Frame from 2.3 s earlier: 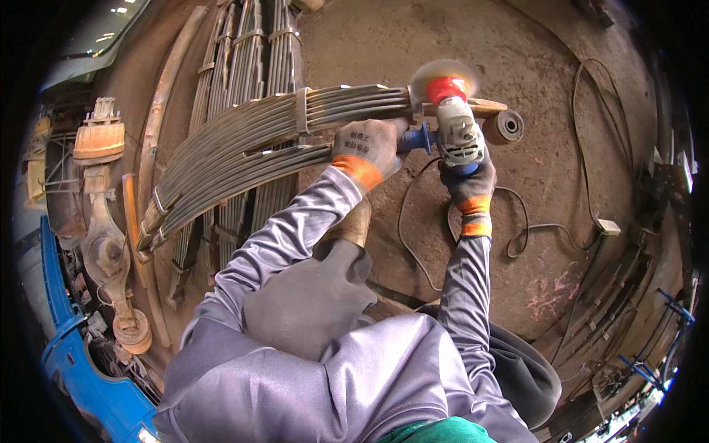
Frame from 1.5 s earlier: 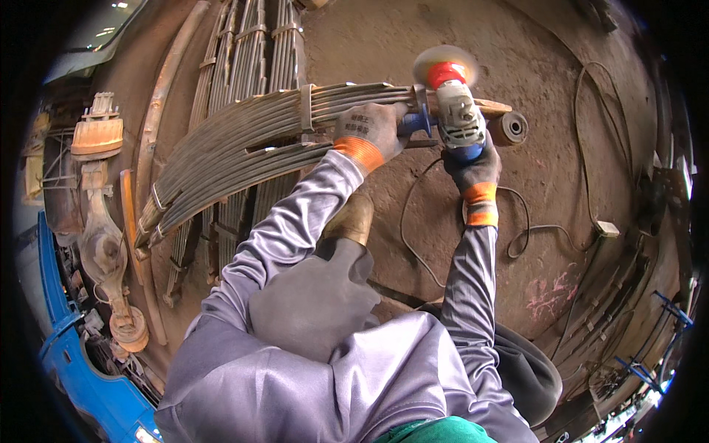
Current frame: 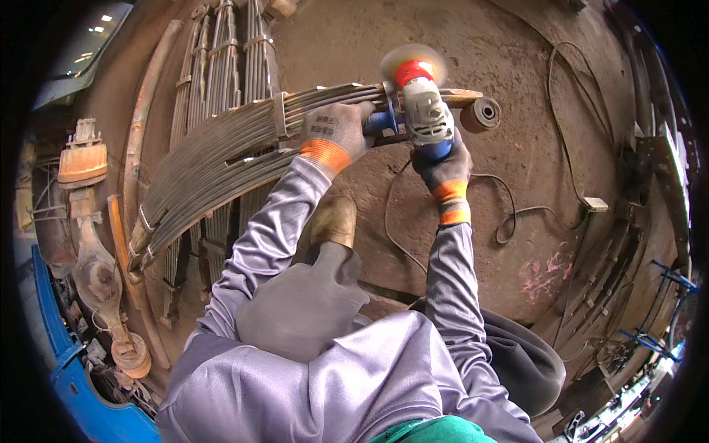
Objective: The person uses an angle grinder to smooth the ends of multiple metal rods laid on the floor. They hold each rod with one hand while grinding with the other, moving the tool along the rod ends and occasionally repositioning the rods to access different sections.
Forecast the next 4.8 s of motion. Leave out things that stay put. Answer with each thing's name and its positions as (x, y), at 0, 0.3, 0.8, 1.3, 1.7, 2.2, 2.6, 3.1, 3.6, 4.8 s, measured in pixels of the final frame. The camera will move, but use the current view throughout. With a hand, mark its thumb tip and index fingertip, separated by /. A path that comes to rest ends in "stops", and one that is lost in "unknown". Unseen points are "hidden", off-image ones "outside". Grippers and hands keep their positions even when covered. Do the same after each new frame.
blue angle grinder with red wire cup brush: (425, 115) (424, 117) (435, 113) (421, 107) (431, 99) (433, 100) (443, 97) (478, 104) (417, 100) (392, 96)
left hand: (377, 134)/(377, 116) (377, 136)/(375, 117) (376, 126)/(377, 112) (374, 118)/(375, 101) (382, 103)/(381, 85) (378, 100)/(383, 85) (392, 97)/(397, 81) (435, 91)/(436, 80) (367, 94)/(375, 80) (340, 113)/(338, 95)
right hand: (418, 149)/(437, 130) (418, 150)/(436, 130) (422, 147)/(441, 129) (412, 146)/(433, 130) (417, 145)/(436, 130) (416, 148)/(435, 130) (426, 145)/(443, 129) (448, 144)/(462, 130) (395, 147)/(417, 129) (374, 156)/(391, 134)

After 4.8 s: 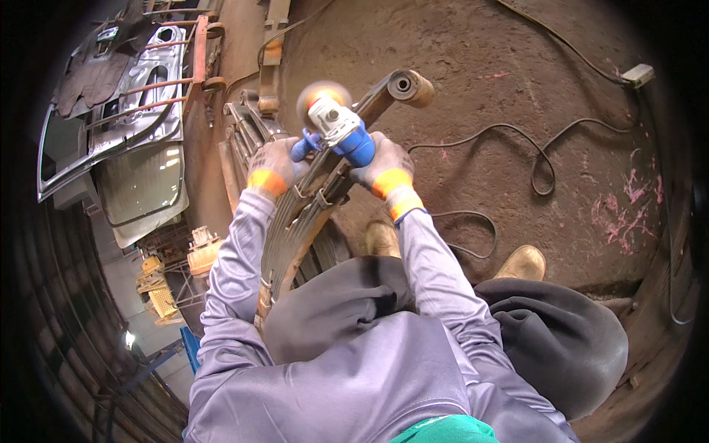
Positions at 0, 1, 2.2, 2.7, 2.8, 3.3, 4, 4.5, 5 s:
blue angle grinder with red wire cup brush: (338, 124) (383, 130) (363, 154) (367, 97) (363, 104) (308, 176) (346, 130) (397, 88) (371, 96)
left hand: (304, 163)/(302, 150) (330, 163)/(326, 149) (323, 190)/(318, 178) (316, 132)/(316, 121) (313, 141)/(314, 130) (296, 208)/(295, 200) (325, 175)/(325, 168) (388, 142)/(389, 144) (386, 149)/(386, 158)
right hand: (355, 174)/(368, 147) (368, 176)/(385, 150) (363, 196)/(375, 171) (371, 143)/(380, 129) (365, 152)/(375, 138) (336, 205)/(341, 183) (353, 168)/(373, 148) (411, 104)/(425, 82) (381, 95)/(383, 74)

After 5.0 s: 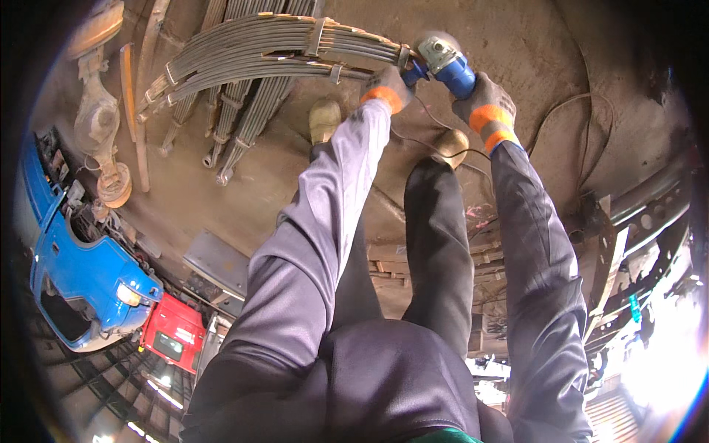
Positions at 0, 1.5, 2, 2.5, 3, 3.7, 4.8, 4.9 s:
blue angle grinder with red wire cup brush: (445, 63) (448, 53) (451, 61) (462, 79) (423, 113) (394, 67) (337, 53) (334, 51)
left hand: (407, 84)/(397, 80) (409, 75)/(402, 73) (416, 78)/(412, 71) (422, 93)/(414, 85) (397, 128)/(382, 118) (346, 74)/(347, 67) (288, 58)/(287, 49) (285, 55)/(284, 45)
right hand: (457, 101)/(470, 82) (461, 86)/(475, 71) (458, 88)/(474, 79) (462, 111)/(477, 95) (433, 135)/(445, 117) (390, 106)/(406, 94) (325, 90)/(331, 83) (320, 90)/(324, 83)

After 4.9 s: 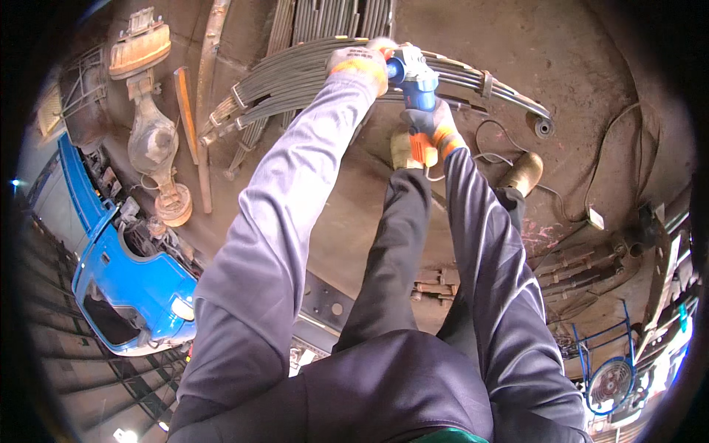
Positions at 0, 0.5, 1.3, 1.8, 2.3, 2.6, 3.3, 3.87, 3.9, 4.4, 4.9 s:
blue angle grinder with red wire cup brush: (417, 75) (430, 68) (503, 83) (451, 99) (454, 176) (428, 202) (267, 208) (227, 154) (224, 149) (218, 96) (228, 88)
left hand: (371, 79)/(366, 69) (386, 56)/(380, 50) (459, 86)/(455, 80) (417, 136)/(408, 128) (444, 290)/(418, 262) (431, 298)/(414, 257) (360, 290)/(344, 254) (241, 230)/(228, 229) (233, 224)/(221, 226) (247, 107)/(250, 110) (253, 96)/(256, 100)
right hand: (405, 114)/(407, 107) (410, 103)/(419, 96) (495, 117)/(502, 113) (468, 130)/(470, 120) (447, 222)/(454, 215) (418, 232)/(424, 228) (283, 256)/(290, 234) (253, 177)/(246, 156) (247, 170)/(240, 148) (236, 84)/(221, 80) (239, 75)/(224, 75)

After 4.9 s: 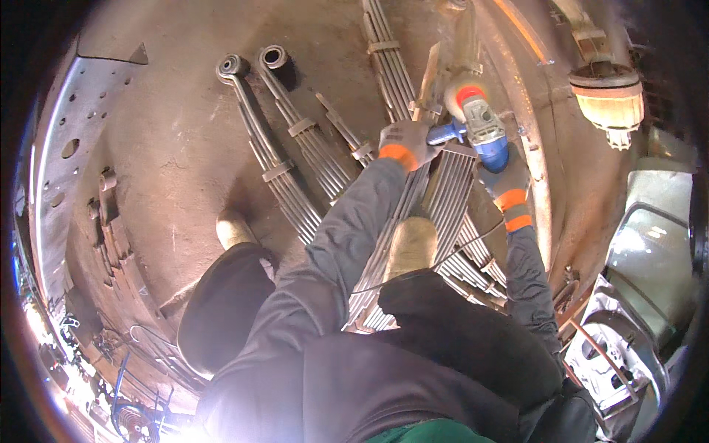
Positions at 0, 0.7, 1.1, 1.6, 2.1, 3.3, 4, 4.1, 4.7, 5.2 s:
blue angle grinder with red wire cup brush: (483, 130) (464, 113) (485, 123) (466, 116) (406, 115) (425, 92) (457, 57) (459, 70) (442, 61) (489, 52)
left hand: (442, 143)/(431, 128) (422, 136)/(413, 124) (440, 144)/(430, 134) (424, 147)/(413, 136) (363, 145)/(353, 132) (378, 115)/(369, 103) (405, 73)/(393, 60) (413, 83)/(397, 69) (395, 77)/(384, 66) (442, 55)/(428, 42)
right hand: (480, 164)/(499, 142) (466, 148)/(482, 125) (478, 161)/(497, 137) (471, 155)/(484, 130) (410, 163)/(430, 139) (418, 139)/(438, 119) (449, 95)/(459, 84) (450, 109)/(462, 95) (439, 103)/(457, 88) (478, 91)/(492, 80)

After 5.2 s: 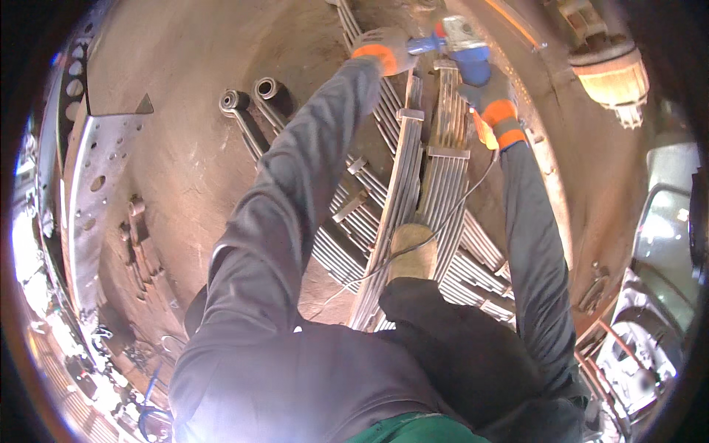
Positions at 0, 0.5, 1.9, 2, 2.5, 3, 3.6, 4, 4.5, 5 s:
blue angle grinder with red wire cup brush: (465, 47) (461, 110) (460, 156) (462, 154) (443, 126) (444, 128) (444, 128) (421, 124) (431, 146) (426, 124)
left hand: (417, 60)/(403, 49) (416, 135)/(401, 127) (418, 173)/(410, 164) (423, 172)/(414, 162) (392, 102)/(388, 88) (412, 88)/(409, 75) (406, 91)/(400, 85) (386, 79)/(377, 75) (385, 99)/(384, 95) (392, 72)/(393, 70)
right hand: (462, 89)/(476, 75) (459, 151)/(474, 131) (453, 197)/(476, 173) (456, 194)/(477, 172) (408, 156)/(421, 153) (404, 151)/(409, 151) (412, 165)/(417, 165) (387, 154)/(392, 160) (405, 166)/(420, 179) (397, 140)/(405, 154)

